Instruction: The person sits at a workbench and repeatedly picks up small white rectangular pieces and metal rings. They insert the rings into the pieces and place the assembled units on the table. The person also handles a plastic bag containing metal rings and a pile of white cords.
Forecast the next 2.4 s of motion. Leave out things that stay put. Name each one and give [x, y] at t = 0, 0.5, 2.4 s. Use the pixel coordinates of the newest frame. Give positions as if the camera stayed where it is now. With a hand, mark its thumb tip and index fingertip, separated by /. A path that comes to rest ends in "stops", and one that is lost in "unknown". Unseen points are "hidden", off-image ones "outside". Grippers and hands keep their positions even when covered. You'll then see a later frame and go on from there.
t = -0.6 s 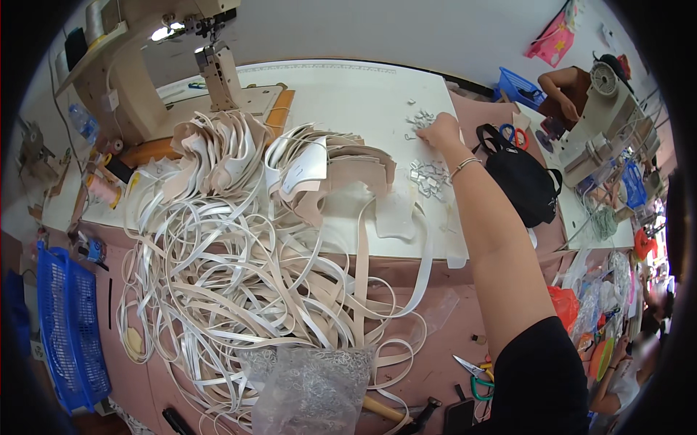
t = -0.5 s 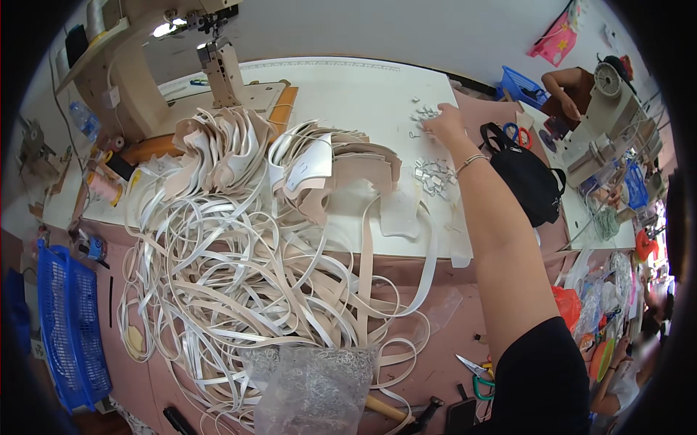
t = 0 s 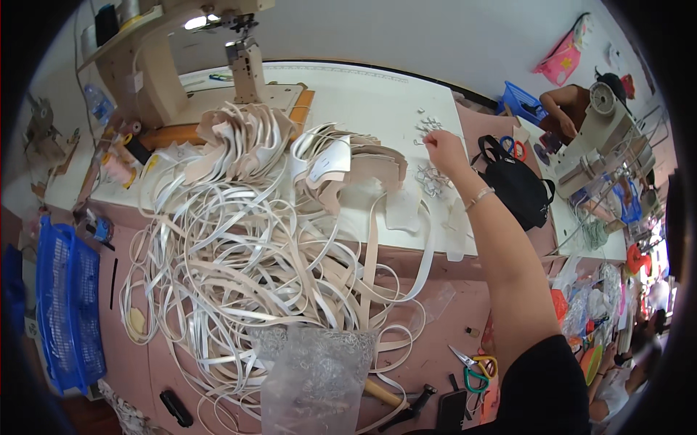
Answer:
small black oblong case: [175, 408] [175, 408] [171, 366]
left hand: [296, 416]/[281, 406] [305, 433]/[290, 423] [188, 373]/[164, 360]
right hand: [429, 147]/[428, 144] outside outside

